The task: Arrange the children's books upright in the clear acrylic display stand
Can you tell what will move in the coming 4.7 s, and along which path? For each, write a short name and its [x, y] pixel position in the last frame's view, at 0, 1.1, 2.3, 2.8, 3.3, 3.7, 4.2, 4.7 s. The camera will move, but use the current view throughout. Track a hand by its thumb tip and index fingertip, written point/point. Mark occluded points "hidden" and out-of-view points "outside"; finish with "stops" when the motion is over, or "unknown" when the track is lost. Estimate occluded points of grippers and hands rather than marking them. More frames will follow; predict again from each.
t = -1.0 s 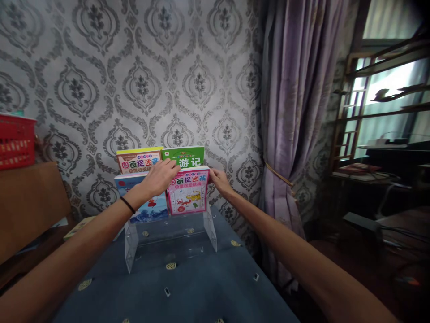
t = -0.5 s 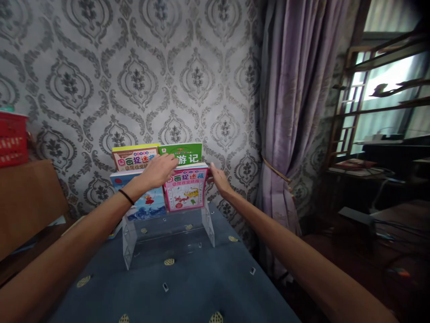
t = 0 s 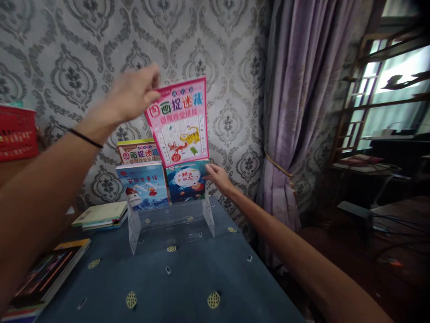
pink hide-and-seek picture book: [180, 124] [179, 131] [184, 157] [188, 159] hidden hidden hidden hidden
left hand: [158, 95]/[158, 90] [160, 107]/[164, 101] [170, 149]/[171, 146] [178, 157]/[175, 160] [185, 166]/[182, 162] [181, 162]/[180, 158] [172, 189]/[173, 187] [169, 194]/[172, 187]
right hand: [204, 165]/[200, 169] [201, 164]/[198, 167] [199, 167]/[197, 170] [199, 171]/[199, 178] [198, 171]/[198, 176] [195, 168]/[197, 174] [198, 171]/[199, 172] [199, 170]/[201, 177]

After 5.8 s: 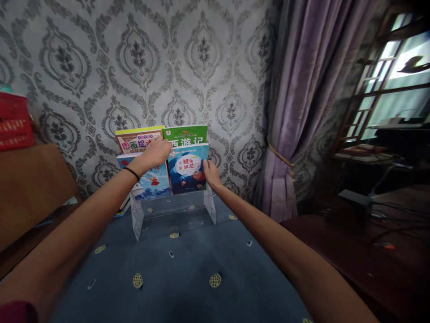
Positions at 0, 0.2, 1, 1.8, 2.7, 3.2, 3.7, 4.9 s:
left hand: [172, 149]/[168, 152] [173, 150]/[168, 153] [167, 153]/[167, 150] [157, 156]/[161, 152] [146, 140]/[147, 141] [115, 134]/[119, 136] [124, 137]/[132, 138] [132, 140]/[133, 136]
right hand: [204, 159]/[202, 165] [203, 159]/[203, 161] [203, 159]/[202, 164] [203, 159]/[202, 165] [209, 155]/[204, 158] [220, 141]/[212, 146] [206, 132]/[205, 131] [190, 130]/[186, 128]

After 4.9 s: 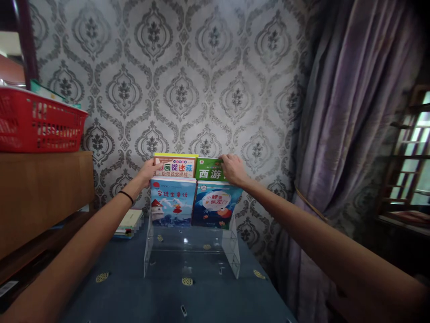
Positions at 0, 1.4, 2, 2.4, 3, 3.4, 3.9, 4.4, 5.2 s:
right hand: [222, 163]/[217, 160] [223, 162]/[217, 160] [222, 163]/[216, 159] [222, 165]/[220, 156] [229, 164]/[229, 156] [195, 154]/[192, 157] [195, 155]/[195, 162] [213, 160]/[211, 160] [260, 158]/[249, 160]

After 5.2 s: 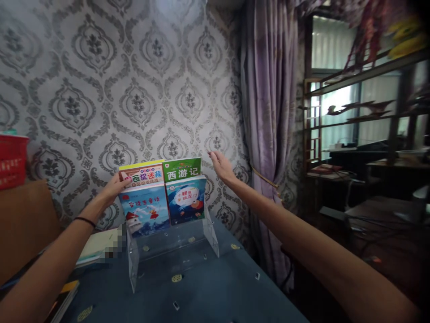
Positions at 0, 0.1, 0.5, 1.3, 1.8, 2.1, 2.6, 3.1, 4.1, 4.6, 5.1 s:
right hand: [210, 152]/[205, 155] [221, 161]/[214, 163] [240, 221]/[229, 221] [230, 295]/[220, 294] [229, 296]/[218, 292] [230, 296]/[218, 291] [229, 288]/[222, 281] [229, 285]/[223, 284] outside outside unknown

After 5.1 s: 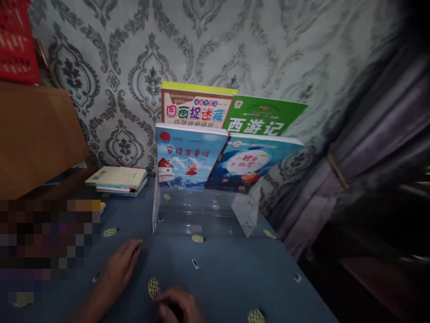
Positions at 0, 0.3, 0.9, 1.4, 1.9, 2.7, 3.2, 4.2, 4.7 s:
black and orange lion book: [50, 231] [50, 231] [50, 231] [40, 241] [27, 240] [24, 201] [33, 222] [68, 250] [67, 255]
black and green books bundle: hidden hidden [47, 258] [49, 261] [44, 258] [13, 230] [31, 236] [35, 298] [29, 310]
left hand: [138, 254]/[143, 246] [120, 257]/[129, 249] [57, 274]/[44, 249] [58, 274]/[47, 251] [35, 264]/[36, 247] [13, 212]/[0, 209] [46, 236]/[34, 227] [55, 310]/[73, 279] [58, 320]/[76, 284]

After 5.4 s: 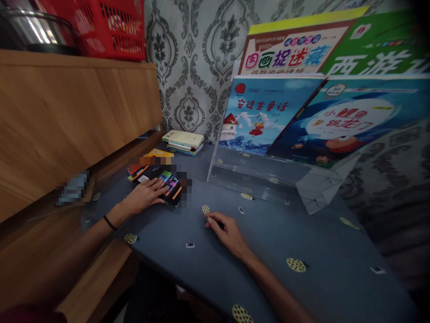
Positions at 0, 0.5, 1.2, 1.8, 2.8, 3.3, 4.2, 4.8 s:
black and orange lion book: [160, 184] [177, 206] [195, 207] [208, 233] [207, 233] [209, 232] [210, 229] [205, 225]
left hand: [164, 202]/[169, 189] [186, 224]/[178, 217] [190, 181]/[188, 195] [191, 212]/[194, 207] [199, 214]/[203, 208] [223, 214]/[230, 210] [222, 281]/[239, 279] [220, 284]/[232, 275]
right hand: [208, 217]/[202, 218] [202, 226]/[196, 212] [224, 211]/[218, 211] [223, 211]/[221, 214] [227, 206]/[220, 197] [232, 203]/[223, 195] [232, 203]/[222, 195] [197, 209]/[188, 201]

